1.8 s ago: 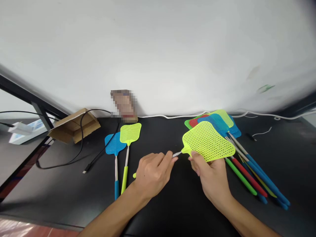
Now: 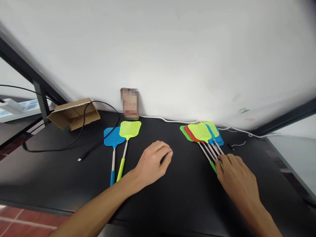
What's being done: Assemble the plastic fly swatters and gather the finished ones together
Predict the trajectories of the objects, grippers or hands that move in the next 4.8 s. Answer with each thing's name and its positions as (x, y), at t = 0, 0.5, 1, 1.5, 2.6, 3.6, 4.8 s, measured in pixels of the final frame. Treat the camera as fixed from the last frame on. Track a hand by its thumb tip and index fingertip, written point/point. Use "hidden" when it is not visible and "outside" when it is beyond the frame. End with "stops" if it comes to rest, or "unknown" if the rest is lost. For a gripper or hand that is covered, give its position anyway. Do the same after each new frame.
lime-green swatter head: (130, 129) (130, 129) (130, 129) (134, 130) (149, 111) (128, 114) (190, 136)
telescopic metal rod: (125, 149) (125, 151) (126, 152) (127, 154) (164, 144) (160, 144) (166, 167)
lime-green handle grip: (120, 170) (120, 170) (120, 170) (121, 176) (177, 169) (175, 165) (182, 153)
left hand: (170, 154)/(173, 156) (136, 133)/(130, 140) (133, 141)/(125, 144) (131, 141)/(125, 146) (172, 152)/(174, 156) (167, 148)/(169, 150) (176, 158)/(175, 158)
right hand: (216, 160)/(220, 164) (179, 162)/(178, 159) (174, 152)/(173, 156) (172, 156)/(170, 160) (173, 157)/(170, 171) (169, 165)/(165, 168) (175, 151)/(174, 156)

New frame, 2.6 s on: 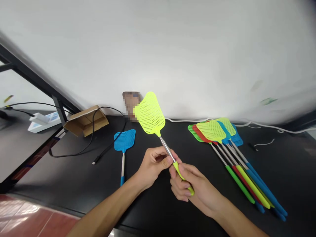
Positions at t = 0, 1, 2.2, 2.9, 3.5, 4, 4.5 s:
lime-green swatter head: (150, 114) (129, 119) (199, 137) (178, 128) (194, 142) (210, 137) (190, 142)
telescopic metal rod: (167, 149) (163, 149) (171, 174) (162, 169) (165, 178) (169, 187) (161, 159)
lime-green handle grip: (183, 178) (182, 170) (190, 157) (184, 159) (183, 158) stops
left hand: (176, 158)/(180, 161) (170, 153)/(173, 156) (183, 163)/(183, 162) (172, 147)/(173, 152) (183, 162)/(181, 173) (184, 170)/(180, 181) (165, 145)/(163, 138)
right hand: (179, 163)/(176, 179) (175, 172)/(171, 175) (182, 155)/(182, 160) (182, 159)/(181, 151) (185, 156)/(184, 164) (206, 146)/(203, 160) (191, 148)/(198, 155)

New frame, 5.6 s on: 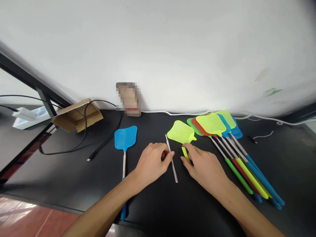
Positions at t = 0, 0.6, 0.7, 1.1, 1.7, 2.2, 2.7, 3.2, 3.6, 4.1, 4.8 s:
telescopic metal rod: (171, 158) (167, 159) (166, 158) (162, 159) (152, 140) (148, 137) (151, 137) (157, 142) (159, 145) (159, 146) (166, 144)
lime-green handle grip: (187, 156) (185, 157) (185, 156) (185, 156) (184, 155) (182, 162) (183, 161) (182, 161) (182, 161) (177, 164) (148, 178)
left hand: (172, 152)/(168, 158) (171, 153)/(162, 160) (168, 153)/(161, 159) (164, 152)/(160, 158) (152, 131)/(154, 140) (145, 132)/(148, 135) (149, 133)/(153, 136) (161, 140)/(166, 147) (166, 144)/(170, 149) (169, 147)/(171, 153) (167, 142)/(171, 151)
right hand: (185, 157)/(184, 150) (182, 157)/(189, 159) (184, 156)/(189, 159) (186, 154)/(189, 159) (183, 155)/(183, 155) (181, 163)/(180, 160) (182, 162)/(181, 159) (183, 161)/(182, 158) (183, 162)/(182, 159) (180, 163)/(178, 171) (173, 136)/(181, 126)

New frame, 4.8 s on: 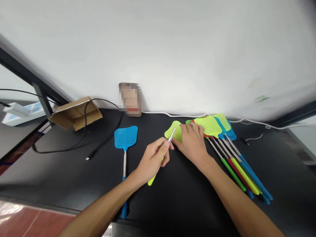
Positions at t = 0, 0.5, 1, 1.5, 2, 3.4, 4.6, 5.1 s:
lime-green swatter head: (176, 131) (176, 131) (176, 131) (176, 131) (176, 131) (197, 127) (193, 128) (194, 129)
telescopic metal rod: (168, 143) (172, 156) (190, 150) (182, 153) (172, 158) (168, 156) (169, 159) (169, 162)
lime-green handle grip: (155, 172) (148, 179) (147, 183) (149, 183) (148, 185) stops
left hand: (169, 141)/(172, 150) (176, 147)/(177, 161) (181, 155)/(179, 170) (181, 154)/(179, 168) (180, 152)/(180, 166) (175, 148)/(178, 154) (177, 150)/(187, 157) (177, 153)/(184, 167)
right hand: (172, 136)/(180, 127) (181, 143)/(175, 147) (214, 128)/(210, 134) (203, 135)/(201, 139) (183, 146)/(177, 151) (199, 129)/(199, 125) (195, 133)/(193, 134) (195, 135)/(194, 140)

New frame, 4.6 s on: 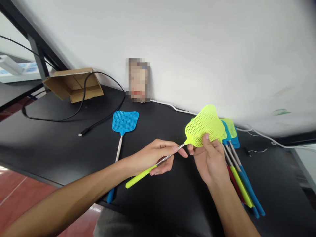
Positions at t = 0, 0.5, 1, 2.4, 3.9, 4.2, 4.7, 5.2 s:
lime-green swatter head: (204, 126) (206, 128) (201, 129) (191, 123) (217, 127) stops
telescopic metal rod: (171, 155) (172, 157) (169, 156) (163, 155) (232, 151) stops
lime-green handle grip: (140, 176) (140, 176) (141, 176) (145, 174) hidden (251, 183) stops
blue swatter head: (125, 121) (125, 121) (125, 121) (125, 121) (125, 121) (125, 121) (125, 121) (158, 93)
telescopic metal rod: (119, 148) (119, 148) (119, 148) (119, 148) (119, 148) (119, 148) (128, 147) (170, 121)
blue handle grip: (111, 194) (111, 194) (111, 194) (111, 194) (111, 194) (111, 194) (125, 190) (181, 141)
left hand: (179, 146)/(187, 156) (180, 150)/(184, 166) (180, 147)/(182, 162) (178, 141)/(178, 152) (180, 153)/(183, 159) (158, 129)/(158, 139) (130, 156)/(122, 168) (180, 130)/(175, 134)
right hand: (204, 133)/(200, 133) (204, 134)/(201, 140) (198, 137)/(195, 144) (192, 139)/(185, 147) (238, 158)/(238, 158) (188, 150)/(188, 146) (166, 146)/(163, 149) (178, 142)/(173, 139)

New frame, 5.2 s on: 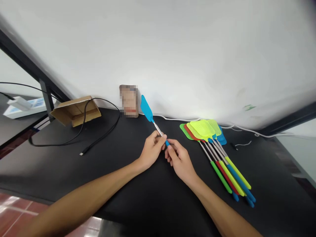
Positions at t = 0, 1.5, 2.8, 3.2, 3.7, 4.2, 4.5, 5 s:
blue swatter head: (146, 109) (171, 123) (187, 132) (185, 135) (182, 136) (217, 121) (176, 139) (173, 143)
telescopic metal rod: (159, 130) (153, 164) (148, 162) (147, 166) (148, 165) (147, 164) (144, 148) (139, 155)
blue handle grip: (168, 145) (161, 157) stops
left hand: (167, 136)/(164, 140) (163, 151)/(162, 154) (167, 149)/(163, 158) (166, 148)/(166, 160) (168, 149)/(164, 159) (165, 148)/(162, 157) (152, 130)/(155, 132) (150, 140)/(148, 143)
right hand: (167, 146)/(163, 145) (178, 138)/(171, 142) (180, 139)/(181, 152) (172, 144)/(175, 156) (173, 142)/(179, 156) (200, 129)/(202, 140) (176, 140)/(182, 150) (174, 145)/(180, 137)

